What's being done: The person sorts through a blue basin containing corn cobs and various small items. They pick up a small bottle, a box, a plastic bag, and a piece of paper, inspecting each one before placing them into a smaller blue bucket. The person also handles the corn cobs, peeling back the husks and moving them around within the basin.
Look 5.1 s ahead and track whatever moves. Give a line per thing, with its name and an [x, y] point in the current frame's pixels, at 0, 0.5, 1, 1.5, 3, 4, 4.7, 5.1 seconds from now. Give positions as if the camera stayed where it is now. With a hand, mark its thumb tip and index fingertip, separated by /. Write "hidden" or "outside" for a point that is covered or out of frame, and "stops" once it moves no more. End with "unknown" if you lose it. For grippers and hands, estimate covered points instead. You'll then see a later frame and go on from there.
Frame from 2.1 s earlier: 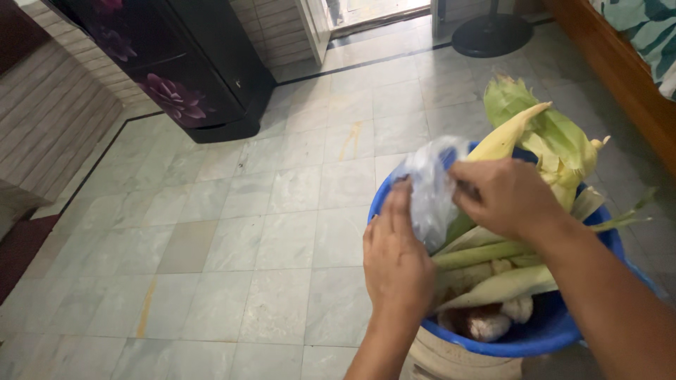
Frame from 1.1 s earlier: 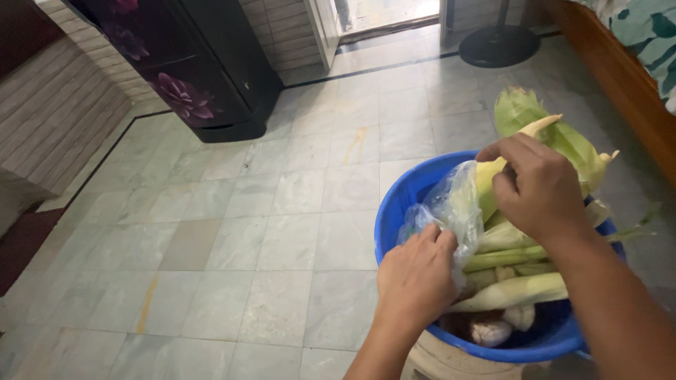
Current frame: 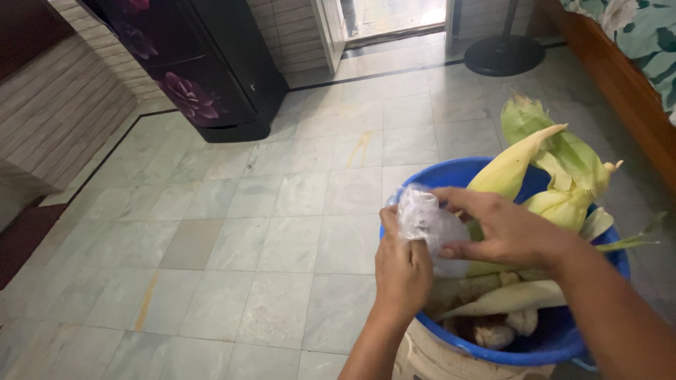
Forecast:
clear crumpled plastic bag: [431, 224] [470, 222] [454, 229] [456, 209] [438, 215] [446, 247] [458, 236] [463, 246]
left hand: [414, 230]/[406, 207] [475, 259]/[415, 180] [441, 242]/[431, 210] [426, 244]/[421, 201] [436, 249]/[420, 208] [434, 253]/[424, 217] [442, 254]/[436, 231] [455, 264]/[439, 242]
right hand: [443, 252]/[433, 196] [466, 225]/[456, 204] [454, 226]/[457, 225] [488, 311]/[467, 300] [462, 210]/[471, 181] [452, 266]/[432, 206] [474, 239]/[459, 208] [474, 245]/[461, 215]

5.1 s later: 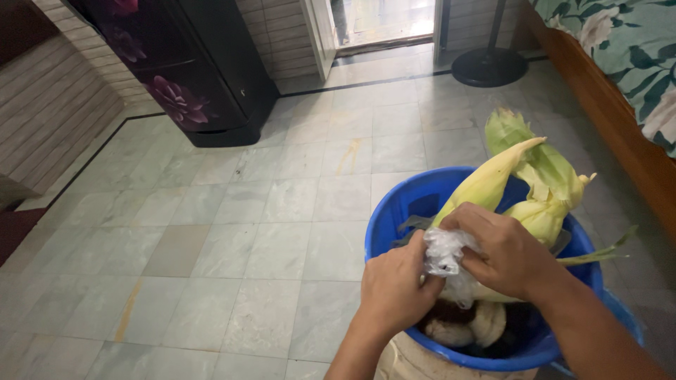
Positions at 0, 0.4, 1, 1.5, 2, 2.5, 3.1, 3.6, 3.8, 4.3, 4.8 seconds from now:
clear crumpled plastic bag: [448, 256] [451, 258] [439, 233] [442, 223] [467, 230] [536, 177] [641, 274] [576, 326] stops
left hand: [441, 273]/[425, 251] [431, 272]/[438, 256] [411, 257]/[422, 228] [406, 264]/[430, 232] [404, 260]/[415, 222] [501, 263]/[480, 208] [537, 280]/[527, 224] [524, 292]/[512, 223] [528, 288]/[514, 223] [547, 277]/[537, 228] [420, 251]/[409, 219]
right hand: [460, 255]/[447, 225] [461, 239]/[454, 214] [449, 249]/[439, 216] [455, 244]/[455, 211] [473, 227]/[463, 221] [515, 199]/[509, 180] [632, 287]/[643, 272] [602, 269]/[624, 244] [622, 215]/[647, 181] [606, 208]/[603, 179] [534, 247]/[530, 210]

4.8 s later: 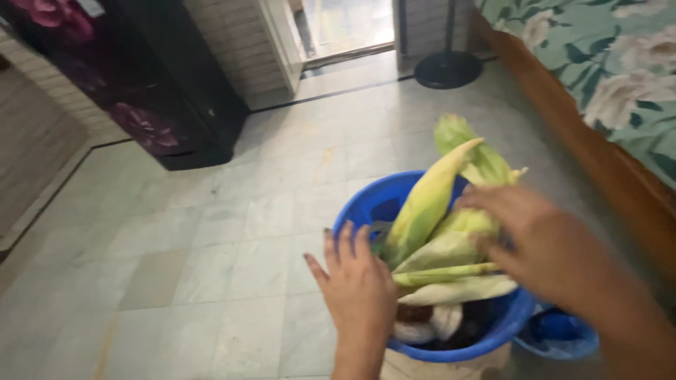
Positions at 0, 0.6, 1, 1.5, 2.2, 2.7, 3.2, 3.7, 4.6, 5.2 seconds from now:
long narrow green corn husk: [456, 272] [433, 257] [429, 262] [472, 266] [468, 254] [448, 236] [674, 105] outside hidden hidden
left hand: [374, 257]/[361, 225] [360, 264]/[358, 225] [371, 265]/[378, 251] [369, 263]/[374, 245] [376, 257]/[376, 249] [386, 263]/[353, 213] [603, 220]/[581, 144] [614, 220]/[615, 198] [579, 293]/[564, 255] [590, 278]/[602, 230]
right hand: [475, 242]/[469, 206] [459, 251]/[440, 239] [438, 260]/[423, 240] [432, 276]/[422, 263] [415, 276]/[411, 237] [447, 247]/[436, 223] [617, 185]/[606, 175] outside [583, 298]/[590, 286] [585, 192]/[583, 174]

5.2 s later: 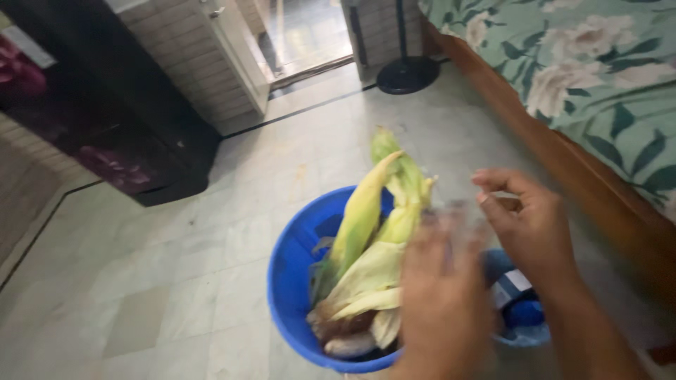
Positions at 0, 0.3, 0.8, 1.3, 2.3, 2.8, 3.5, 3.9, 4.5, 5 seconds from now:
slender pale corn husk with silk tuft: [372, 302] [389, 295] [388, 261] [369, 257] [362, 228] [357, 230] [359, 233] [366, 228] [354, 241] [357, 235]
left hand: [477, 276]/[478, 231] [331, 282]/[321, 248] [339, 284]/[332, 242] [332, 275]/[332, 257] [332, 277]/[328, 256] [329, 278]/[323, 256] [337, 278]/[330, 259] [331, 279]/[308, 235] [315, 271]/[313, 246] [328, 283]/[323, 233]
right hand: [480, 195]/[478, 178] [405, 303]/[392, 281] [405, 272]/[392, 253] [379, 268]/[361, 245] [356, 248]/[352, 243] [356, 243]/[352, 248] [365, 246]/[351, 246] [345, 261]/[354, 246] [349, 250]/[352, 242] [342, 255]/[343, 248]

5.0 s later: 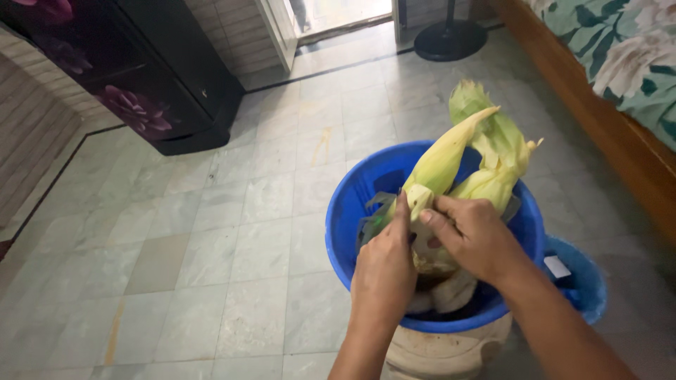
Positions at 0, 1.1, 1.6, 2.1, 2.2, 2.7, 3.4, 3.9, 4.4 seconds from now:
slender pale corn husk with silk tuft: [419, 201] [420, 213] [421, 220] [413, 217] [411, 219] [414, 221] outside [595, 241] [544, 272]
left hand: [400, 245]/[400, 191] [423, 240]/[405, 225] [423, 244]/[407, 235] [411, 236]/[399, 228] [410, 237]/[398, 225] [410, 238]/[402, 221] outside [587, 271]/[587, 232] [650, 292]/[647, 253]
right hand: [422, 216]/[418, 209] [416, 222]/[414, 191] [416, 217]/[416, 204] [416, 227]/[407, 201] [418, 228]/[407, 202] [422, 227]/[416, 208] outside [586, 252]/[602, 239] [577, 255]/[585, 242]

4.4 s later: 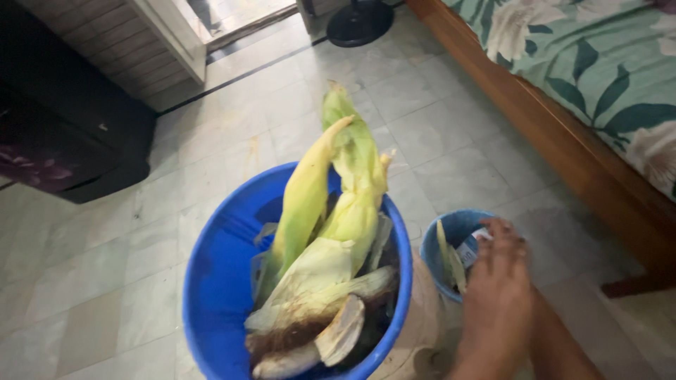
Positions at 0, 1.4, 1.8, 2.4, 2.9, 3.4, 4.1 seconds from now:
broad pale corn husk: [315, 274] [317, 268] [317, 268] [301, 272] [309, 261] [309, 267] [301, 251]
left hand: [523, 281]/[515, 242] [254, 292]/[244, 259] [259, 302]/[257, 278] [241, 297]/[245, 279] [235, 291]/[242, 270] [231, 293]/[242, 271] [235, 294]/[230, 253]
right hand: [477, 239]/[483, 223] [311, 272]/[298, 250] [303, 260]/[290, 250] [284, 290]/[289, 273] [302, 260]/[297, 247] [306, 271]/[291, 258] [301, 264]/[281, 247]

